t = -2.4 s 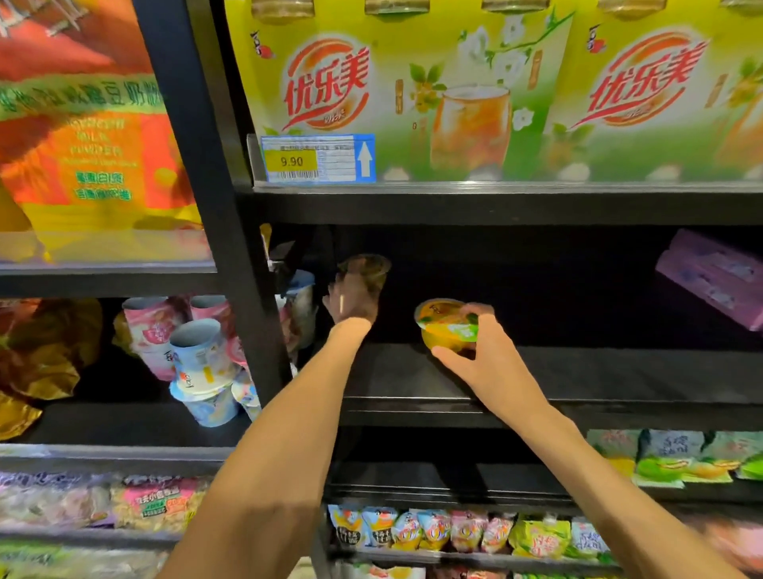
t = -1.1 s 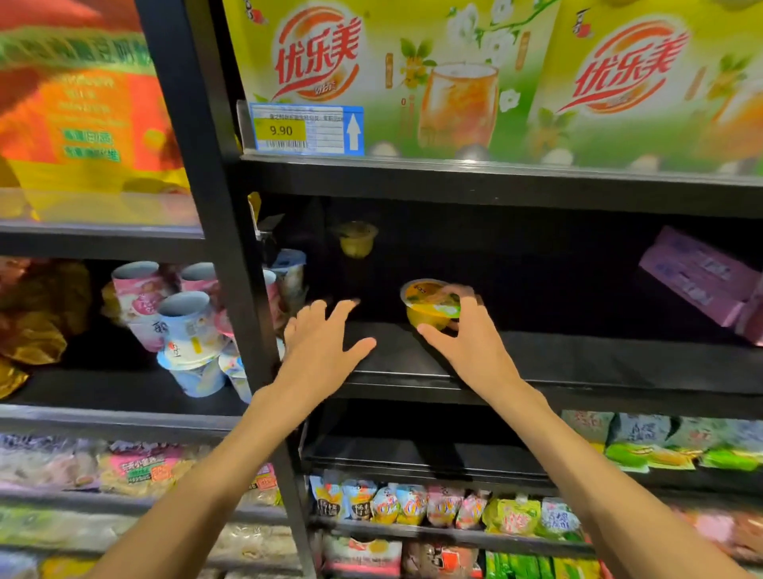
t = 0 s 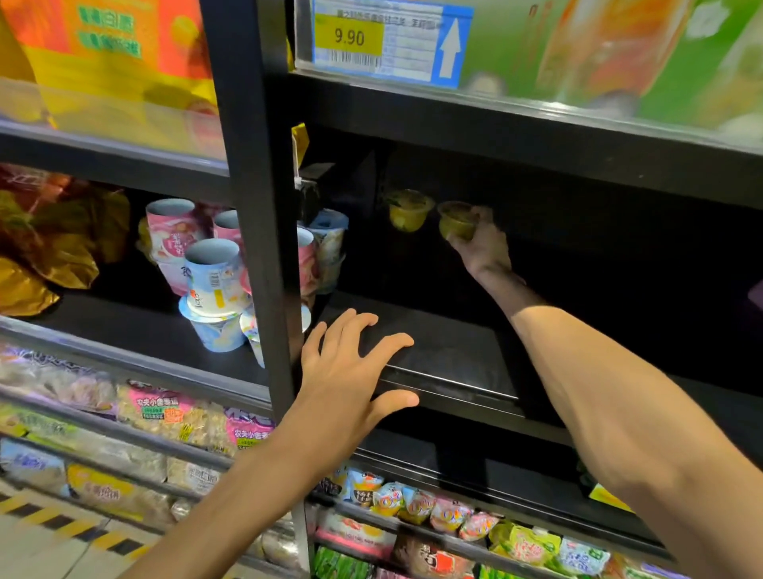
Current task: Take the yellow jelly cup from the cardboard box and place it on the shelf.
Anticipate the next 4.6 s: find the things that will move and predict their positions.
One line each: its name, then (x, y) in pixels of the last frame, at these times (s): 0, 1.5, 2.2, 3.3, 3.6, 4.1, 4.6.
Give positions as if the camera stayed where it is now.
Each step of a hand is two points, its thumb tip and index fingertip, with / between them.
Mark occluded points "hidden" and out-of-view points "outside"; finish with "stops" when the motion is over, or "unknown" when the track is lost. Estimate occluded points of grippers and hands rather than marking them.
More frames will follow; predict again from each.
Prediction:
left hand: (416, 390)/(406, 344) (407, 509)/(398, 426) outside outside outside outside outside
right hand: (448, 235)/(469, 214) (469, 540)/(505, 419) outside outside outside outside outside

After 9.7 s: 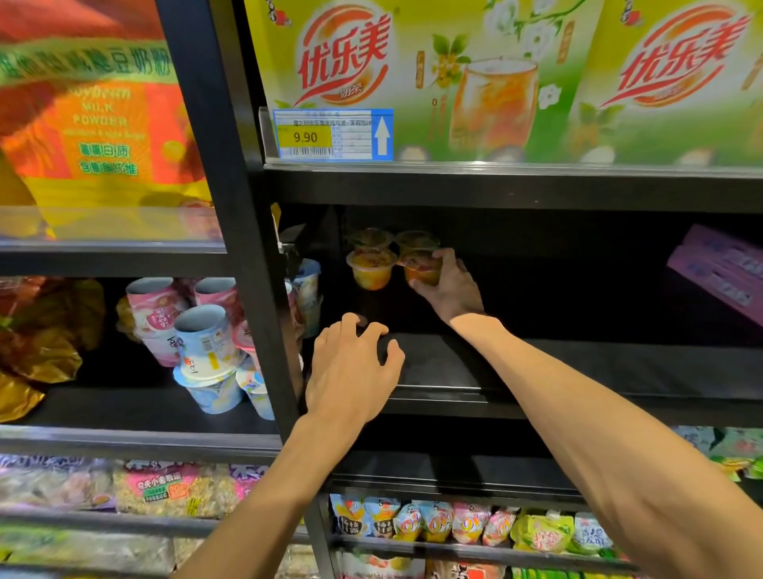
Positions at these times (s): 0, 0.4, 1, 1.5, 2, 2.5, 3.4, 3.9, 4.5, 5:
left hand: (389, 339)/(380, 329) (388, 337)/(381, 330) (397, 343)/(383, 330) (436, 527)/(416, 451) outside outside outside outside outside outside
right hand: (413, 283)/(435, 256) (411, 284)/(440, 251) (450, 376)/(469, 312) (486, 557)/(490, 444) outside outside outside outside outside outside

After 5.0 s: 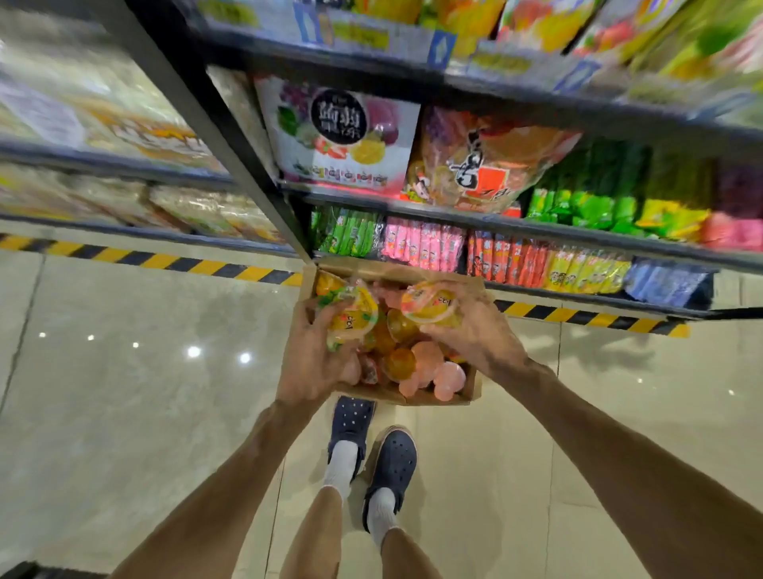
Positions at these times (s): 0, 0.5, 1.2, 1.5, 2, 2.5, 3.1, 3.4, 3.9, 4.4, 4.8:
yellow jelly cup with green-trimmed lid: (352, 314) (278, 155) hidden hidden hidden hidden hidden hidden hidden hidden hidden
yellow jelly cup with red-orange lid: (432, 306) (575, 157) hidden hidden hidden hidden hidden hidden hidden hidden hidden
left hand: (366, 338)/(350, 301) (322, 233)/(290, 101) unknown
right hand: (414, 323)/(430, 287) (535, 250)/(582, 99) unknown

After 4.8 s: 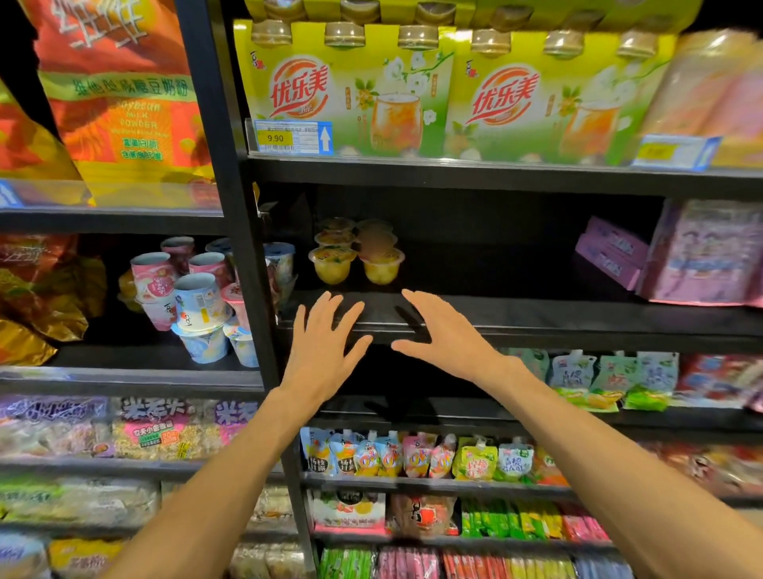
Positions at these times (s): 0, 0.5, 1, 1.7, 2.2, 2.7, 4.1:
left hand: (364, 334)/(353, 306) (383, 474)/(369, 431) outside outside unknown
right hand: (394, 342)/(406, 287) (420, 482)/(425, 407) outside/(444, 544) outside outside outside outside

